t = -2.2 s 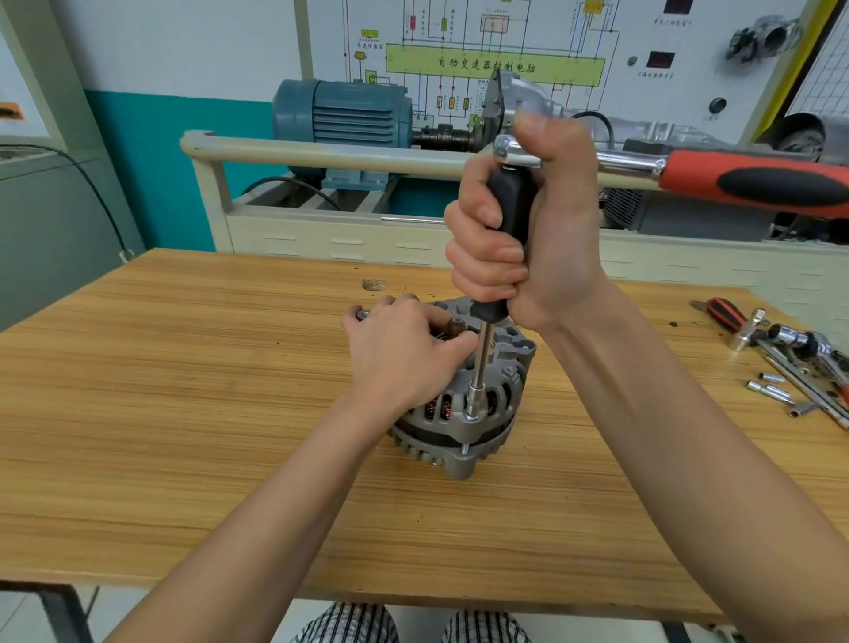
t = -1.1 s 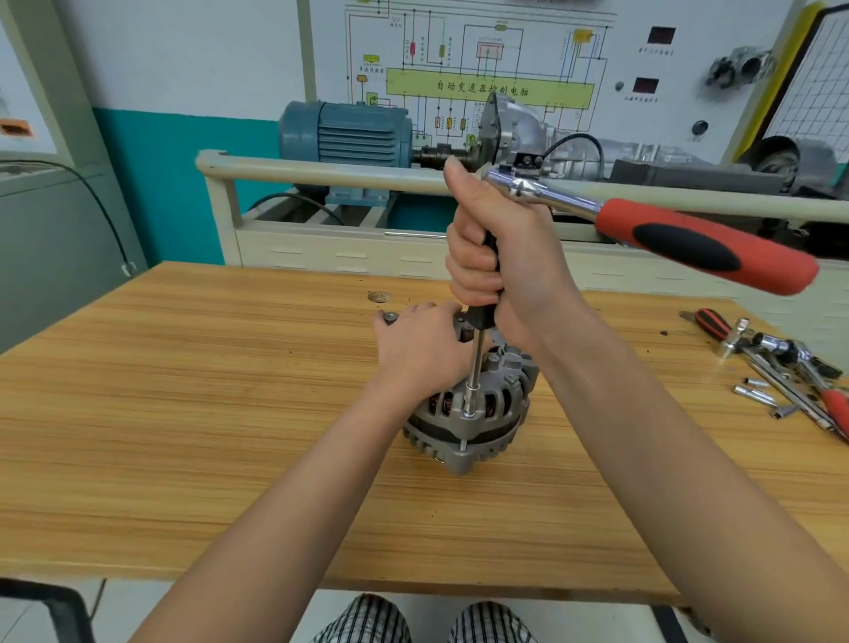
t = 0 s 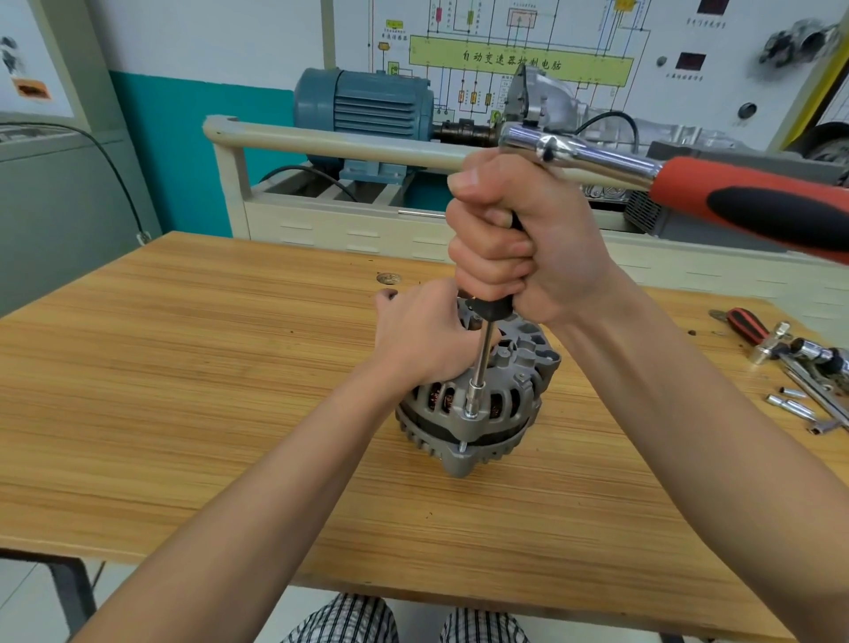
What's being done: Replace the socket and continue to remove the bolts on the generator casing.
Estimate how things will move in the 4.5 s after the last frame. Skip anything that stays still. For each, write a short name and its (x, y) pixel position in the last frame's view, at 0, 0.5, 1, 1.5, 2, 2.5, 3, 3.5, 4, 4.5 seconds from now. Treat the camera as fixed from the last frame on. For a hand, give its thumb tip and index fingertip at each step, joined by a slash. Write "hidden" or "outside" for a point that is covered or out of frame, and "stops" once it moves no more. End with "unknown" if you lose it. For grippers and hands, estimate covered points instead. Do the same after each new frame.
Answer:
red-handled ratchet with black-grip socket extension: (520, 170) (548, 175) (554, 177) (580, 193) (555, 194) (558, 190) (733, 91) (683, 165) (660, 188) (596, 186)
left hand: (494, 320)/(459, 325) (501, 314)/(468, 303) (493, 308)/(446, 296) (492, 313)/(425, 296) (500, 310)/(445, 307) (507, 308)/(467, 320) (509, 327)/(479, 318) (516, 341)/(515, 302) (567, 399)/(508, 333) (542, 423)/(515, 342)
right hand: (446, 188)/(510, 224) (484, 156)/(522, 216) (487, 160)/(494, 222) (487, 170)/(539, 246) (462, 222)/(537, 257) (474, 225)/(544, 259) (599, 97)/(663, 156) (579, 177)/(639, 221) (576, 200)/(621, 233) (530, 210)/(579, 232)

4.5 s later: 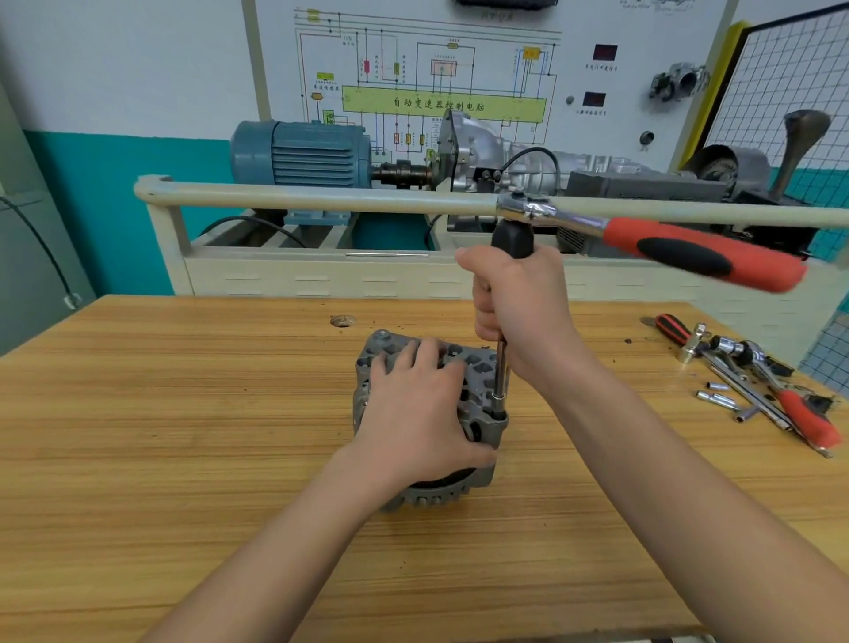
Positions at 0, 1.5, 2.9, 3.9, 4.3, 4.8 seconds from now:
red-handled ratchet with black-grip socket extension: (512, 239) (500, 248) (502, 254) (496, 256) (504, 255) (490, 248)
left hand: (499, 455)/(466, 377) (473, 471)/(478, 382) (499, 459)/(469, 433) (506, 450)/(476, 412) (498, 444)/(471, 417) (470, 465)/(445, 436)
right hand: (460, 261)/(503, 281) (437, 265)/(479, 306) (433, 282)/(490, 306) (434, 274)/(474, 302) (432, 272)/(469, 299) (421, 273)/(487, 300)

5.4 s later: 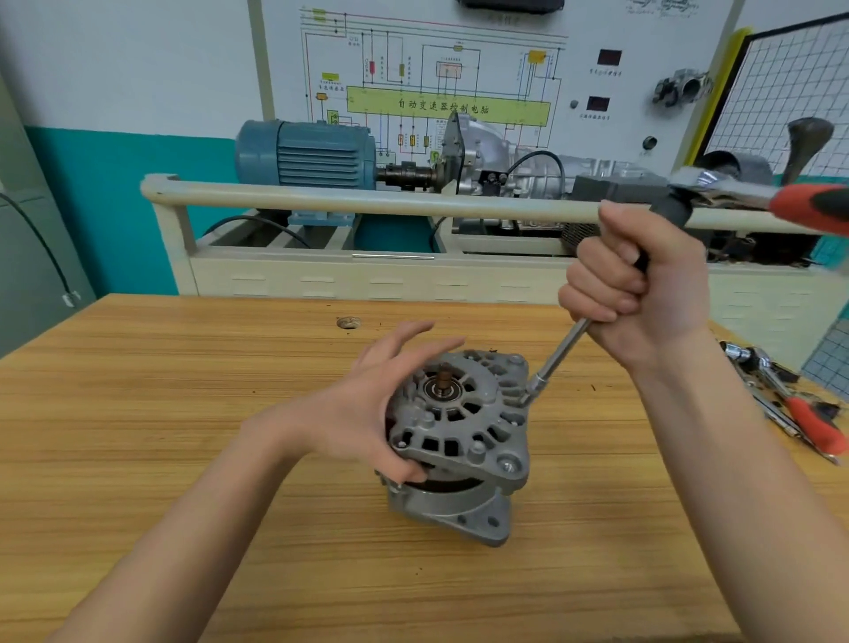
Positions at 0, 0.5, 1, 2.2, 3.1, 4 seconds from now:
red-handled ratchet with black-grip socket extension: (670, 212) (573, 244) (543, 243) (546, 261) (500, 268) (522, 265)
left hand: (429, 483)/(469, 338) (432, 541)/(438, 362) (477, 474)/(446, 344) (488, 461)/(438, 358) (494, 460)/(437, 355) (511, 446)/(440, 371)
right hand: (595, 209)/(638, 261) (501, 245)/(551, 301) (472, 267)/(521, 291) (485, 257)/(519, 299) (429, 274)/(474, 333) (462, 265)/(500, 314)

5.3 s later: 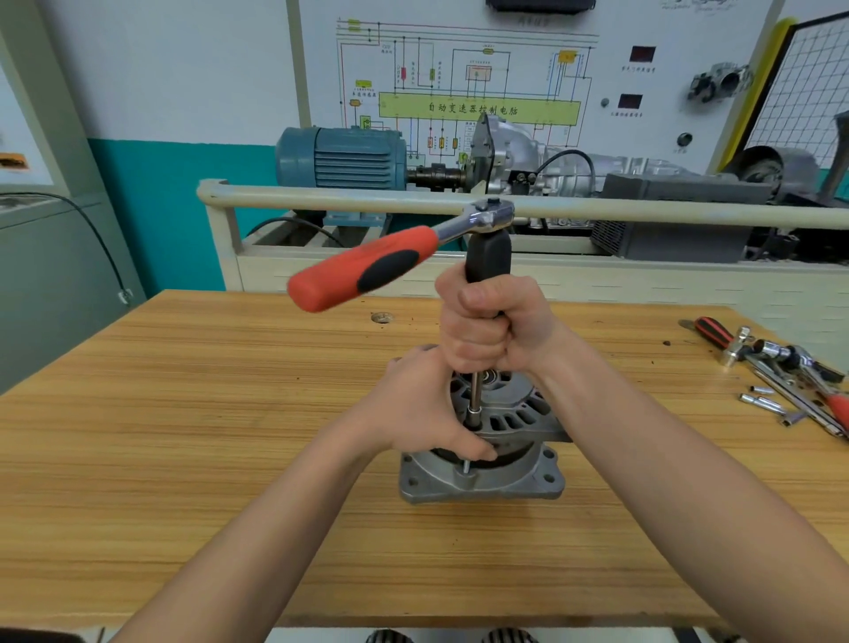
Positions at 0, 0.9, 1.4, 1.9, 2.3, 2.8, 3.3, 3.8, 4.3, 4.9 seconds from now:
red-handled ratchet with black-grip socket extension: (488, 253) (506, 255) (529, 254) (546, 253) (496, 250) stops
gray metal alternator: (480, 431) hidden hidden (512, 451) (487, 441) (495, 442) stops
right hand: (424, 298)/(468, 305) (319, 309)/(372, 276) unknown

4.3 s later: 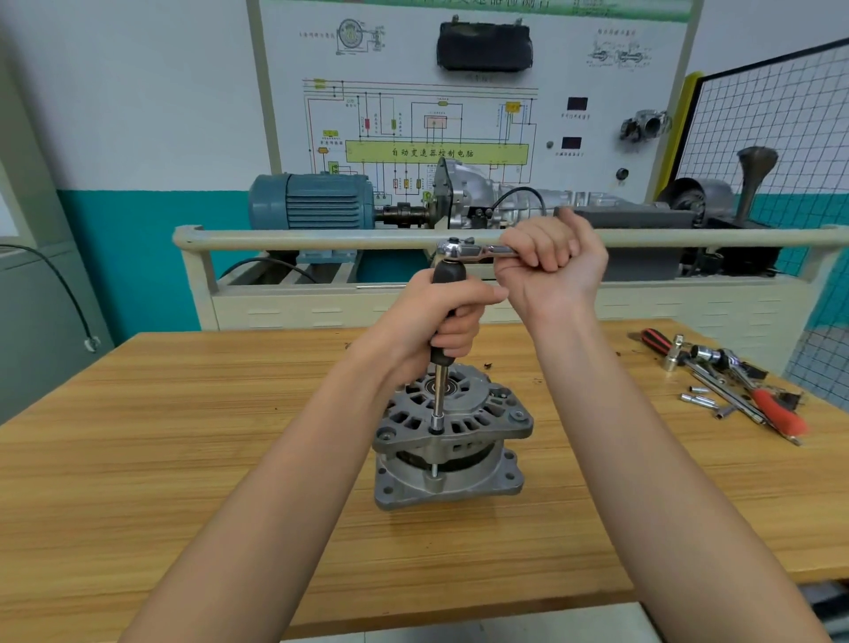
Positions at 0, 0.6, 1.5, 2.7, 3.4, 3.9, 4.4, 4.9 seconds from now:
red-handled ratchet with black-grip socket extension: (450, 274) (440, 276) (433, 272) (425, 277) (428, 278) (436, 275) (438, 275) (432, 272)
left hand: (507, 297)/(459, 311) (473, 288)/(453, 295) (467, 265)/(457, 282) (475, 292)/(439, 305) (459, 283)/(458, 297) (481, 297)/(445, 315) (470, 295)/(453, 303) (471, 283)/(441, 300)
right hand: (558, 209)/(579, 258) (519, 208)/(541, 289) (475, 230)/(492, 298) (537, 194)/(572, 268) (471, 241)/(486, 311) (551, 208)/(576, 262) (500, 217)/(551, 286) (550, 206)/(578, 266)

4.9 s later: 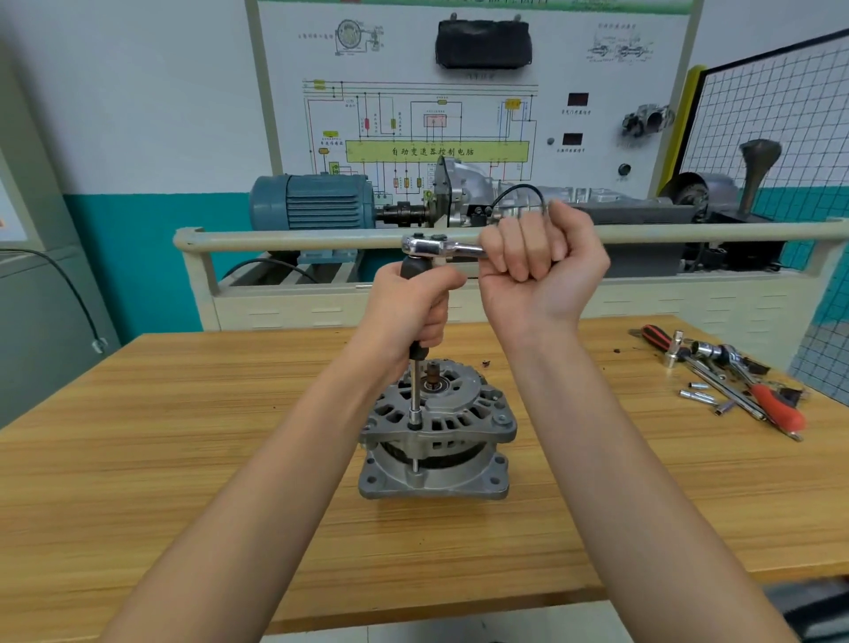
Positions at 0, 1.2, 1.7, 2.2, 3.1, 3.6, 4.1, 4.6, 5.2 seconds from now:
left hand: (459, 281)/(426, 297) (431, 279)/(444, 287) (466, 276)/(424, 296) (443, 280)/(433, 286) (443, 273)/(434, 290) (452, 284)/(416, 299) (441, 282)/(424, 290) (445, 280)/(414, 293) (464, 284)/(425, 307)
right hand: (532, 202)/(559, 262) (377, 246)/(407, 301) (523, 200)/(544, 247) (420, 247)/(449, 309) unknown

